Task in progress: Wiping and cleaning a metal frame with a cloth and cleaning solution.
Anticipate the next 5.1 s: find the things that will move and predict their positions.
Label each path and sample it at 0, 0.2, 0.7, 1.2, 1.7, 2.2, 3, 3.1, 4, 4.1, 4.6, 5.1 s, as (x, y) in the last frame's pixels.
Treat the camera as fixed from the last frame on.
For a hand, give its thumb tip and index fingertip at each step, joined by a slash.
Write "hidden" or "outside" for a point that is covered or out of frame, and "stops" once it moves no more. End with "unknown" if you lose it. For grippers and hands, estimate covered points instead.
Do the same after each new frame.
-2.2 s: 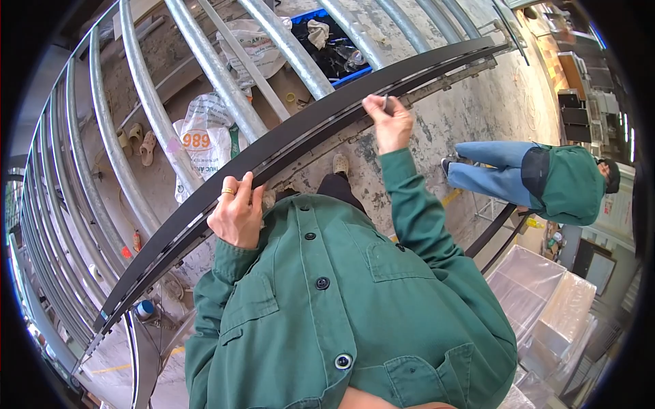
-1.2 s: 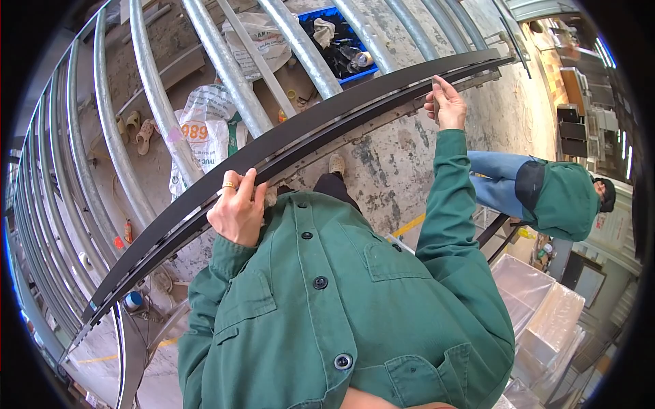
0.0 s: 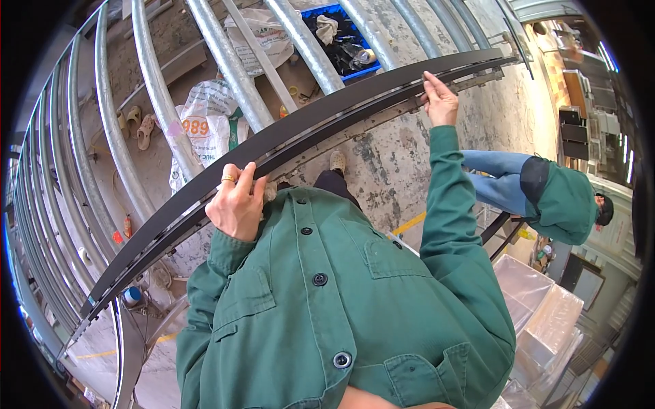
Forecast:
long plain black strip: (307, 141) (308, 140) (307, 139) (305, 140) (301, 142) (289, 149) (268, 149) (265, 150) (204, 208) (203, 210) (198, 211) (197, 214)
small flat metal blade: (427, 92) (396, 101) (374, 110) hidden hidden hidden hidden hidden hidden hidden hidden hidden
dirty white cloth: (269, 191) (269, 191) (269, 190) (270, 190) hidden hidden (150, 273) (146, 270) (152, 270) stops
left hand: (263, 180)/(251, 166) (263, 180)/(251, 166) (264, 176)/(253, 164) (265, 175)/(254, 164) (266, 175)/(254, 164) (268, 175)/(254, 164) (142, 264)/(130, 259) (141, 263)/(131, 259) (149, 259)/(140, 259) stops
right hand: (425, 81)/(425, 73) (394, 94)/(393, 83) (372, 106)/(372, 94) (353, 118)/(351, 104) (365, 109)/(365, 96) (356, 110)/(355, 97) (343, 102)/(342, 91) (339, 104)/(338, 92) (250, 171)/(248, 159) (247, 174)/(245, 162) (224, 189)/(220, 177) (206, 202)/(203, 189)

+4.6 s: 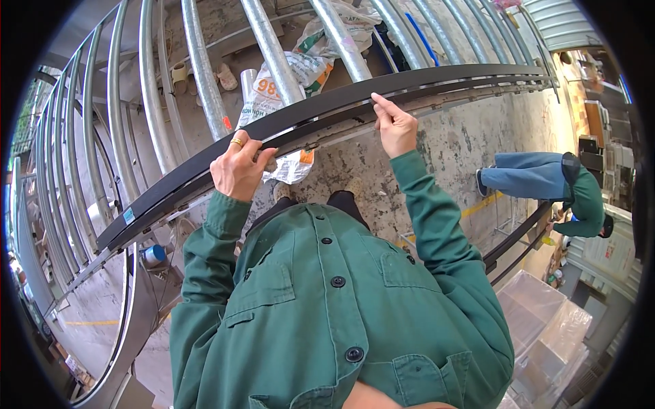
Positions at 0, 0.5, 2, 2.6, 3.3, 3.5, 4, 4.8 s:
long plain black strip: (374, 104) (377, 104) (329, 123) (321, 124) (271, 144) (255, 150) (228, 164) (210, 176)
dirty white cloth: (269, 164) (271, 164) (180, 219) (165, 235) (146, 250) (140, 244) stops
left hand: (272, 151)/(258, 147) (274, 151)/(260, 148) (176, 202)/(168, 193) (155, 217)/(145, 206) (137, 231)/(127, 222) stops
right hand: (381, 104)/(379, 94) (360, 110)/(361, 98) (345, 111)/(346, 101) (339, 111)/(340, 101) (269, 144)/(270, 132) (258, 146)/(258, 134) (230, 163)/(232, 152) (214, 173)/(211, 160)

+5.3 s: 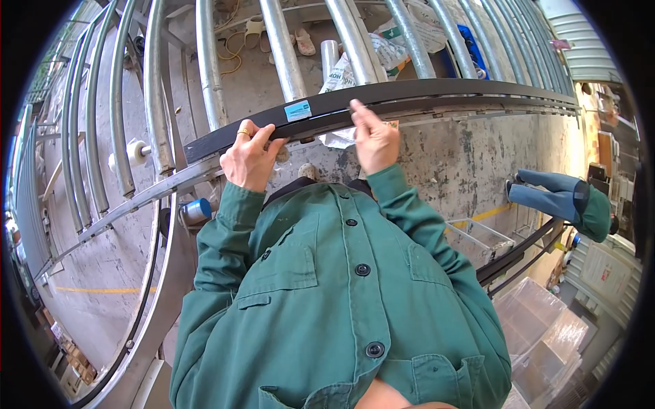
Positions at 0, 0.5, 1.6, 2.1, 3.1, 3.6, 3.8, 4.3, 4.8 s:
long black strip with blue sticker: (448, 86) (448, 86) (448, 86) (448, 86) (448, 86) (448, 86) (448, 86) (448, 86) (433, 85)
long plain black strip: (448, 101) (436, 104) (436, 95) (433, 99) (428, 102) (442, 101) (449, 102) (454, 100) (442, 104)
small flat metal blade: hidden hidden (406, 89) (380, 99) (260, 132) hidden hidden hidden hidden
dirty white cloth: (279, 156) (274, 159) (263, 160) (265, 162) (261, 166) (258, 165) (261, 162) (277, 154) (308, 155)
left hand: (283, 140)/(272, 129) (277, 144)/(265, 130) (269, 136)/(252, 126) (270, 138)/(255, 128) (263, 141)/(255, 126) (268, 143)/(253, 129) (272, 140)/(263, 126) (287, 129)/(280, 118) (305, 133)/(293, 111)
right hand: (357, 115)/(358, 99) (334, 121)/(334, 109) (408, 91)/(406, 83) (384, 102)/(384, 91) (267, 136)/(263, 123) (370, 127)/(373, 108) (357, 118)/(358, 101) (449, 104)/(456, 95) (505, 91)/(506, 77)

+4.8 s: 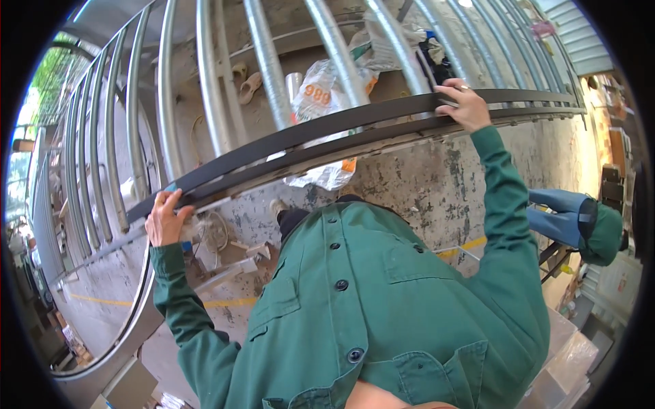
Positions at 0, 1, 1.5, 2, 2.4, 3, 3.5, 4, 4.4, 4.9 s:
long black strip with blue sticker: (379, 110) (403, 66) (346, 71) stops
long plain black strip: (384, 134) (402, 133) (391, 141) (371, 149) (361, 131) stops
small flat metal blade: hidden hidden hidden (518, 132) (513, 108) hidden hidden hidden hidden hidden
dirty white cloth: (192, 227) (227, 220) (244, 225) (239, 224) (233, 218) (267, 215) (278, 212) (225, 299) hidden hidden
left hand: (189, 209)/(178, 193) (222, 193)/(211, 181) (230, 202)/(228, 191) (233, 207)/(226, 183) (231, 192)/(220, 172) (267, 202)/(245, 170) (298, 217)/(289, 190) (241, 285)/(239, 283) (238, 233)/(236, 228) (318, 186)/(313, 176)
right hand: (439, 108)/(440, 87) (412, 76)/(407, 62) (504, 115)/(505, 123) (508, 119)/(508, 123) (500, 99)/(502, 106) (432, 138)/(452, 110) (405, 147)/(421, 115) (299, 207)/(303, 204) (344, 239)/(348, 235) (445, 257)/(447, 255)

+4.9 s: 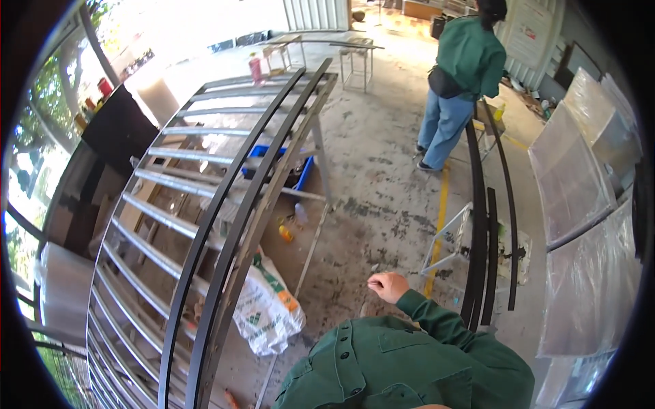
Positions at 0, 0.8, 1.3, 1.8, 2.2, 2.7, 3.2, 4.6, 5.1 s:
small flat metal blade: hidden (410, 198) (388, 118) (379, 87) (366, 68) (355, 60) (345, 52) (322, 58) (306, 70)
dirty white cloth: hidden hidden (378, 138) (389, 102) (385, 81) (381, 62) (367, 59) (358, 69) (380, 53)
left hand: (275, 338)/(269, 335) (306, 246)/(293, 258) (384, 125)/(383, 126) (387, 95)/(386, 99) (375, 70)/(376, 74) (363, 52)/(366, 56) (349, 51)/(352, 52) (330, 57)/(333, 61) (314, 73)/(309, 73)
right hand: (369, 286)/(372, 283) (407, 197)/(404, 198) (389, 121)/(389, 120) (383, 86)/(380, 86) (389, 83)/(383, 82) (398, 59)/(393, 60) (390, 68)/(388, 71) (386, 77)/(377, 74) (388, 45)/(381, 43)

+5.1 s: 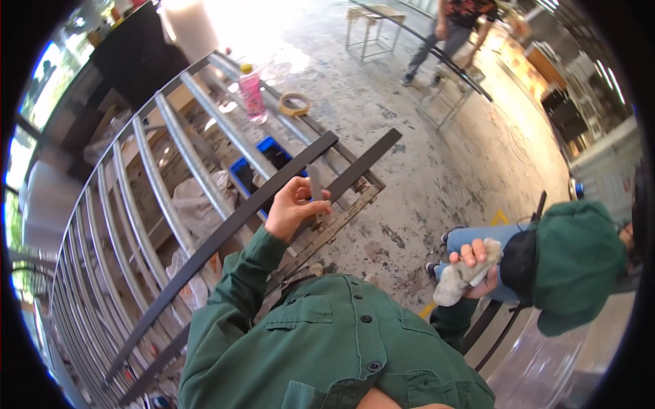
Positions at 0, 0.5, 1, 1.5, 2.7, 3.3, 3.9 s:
small flat metal blade: (315, 184) (283, 161) (244, 137) hidden hidden hidden hidden
dirty white cloth: (466, 273) (447, 274) (443, 272) (446, 265) (421, 221) (381, 234) (371, 235)
pink bottle with yellow cap: (252, 94) (252, 94) (252, 94) (252, 94) (336, 153) (336, 213) (328, 210)
left hand: (325, 204)/(317, 193) (301, 179)/(299, 169) (255, 132)/(265, 132) (251, 102)/(232, 99) (337, 175)/(346, 117) (324, 229)/(363, 198) (324, 222)/(351, 193)
right hand: (495, 270)/(490, 253) (494, 271)/(487, 257) (489, 262)/(486, 250) (490, 254)/(485, 240) (437, 211)/(429, 197) (384, 230)/(377, 217) (383, 223)/(374, 210)

